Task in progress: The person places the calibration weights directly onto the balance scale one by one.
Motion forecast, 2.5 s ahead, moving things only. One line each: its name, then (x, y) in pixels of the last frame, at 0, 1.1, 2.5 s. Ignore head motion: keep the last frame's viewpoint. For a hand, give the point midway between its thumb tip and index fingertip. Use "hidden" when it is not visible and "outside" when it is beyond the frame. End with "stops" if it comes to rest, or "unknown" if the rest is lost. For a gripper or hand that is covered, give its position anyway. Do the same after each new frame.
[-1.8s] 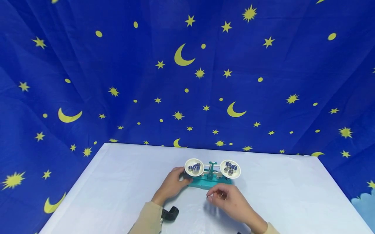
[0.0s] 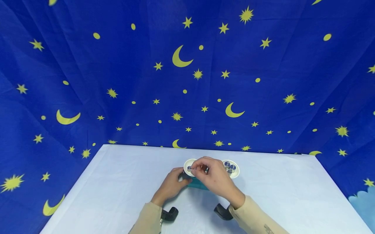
small silver calibration weight: (193, 169) (190, 156) (190, 164)
right hand: (190, 170) (188, 156) (189, 162)

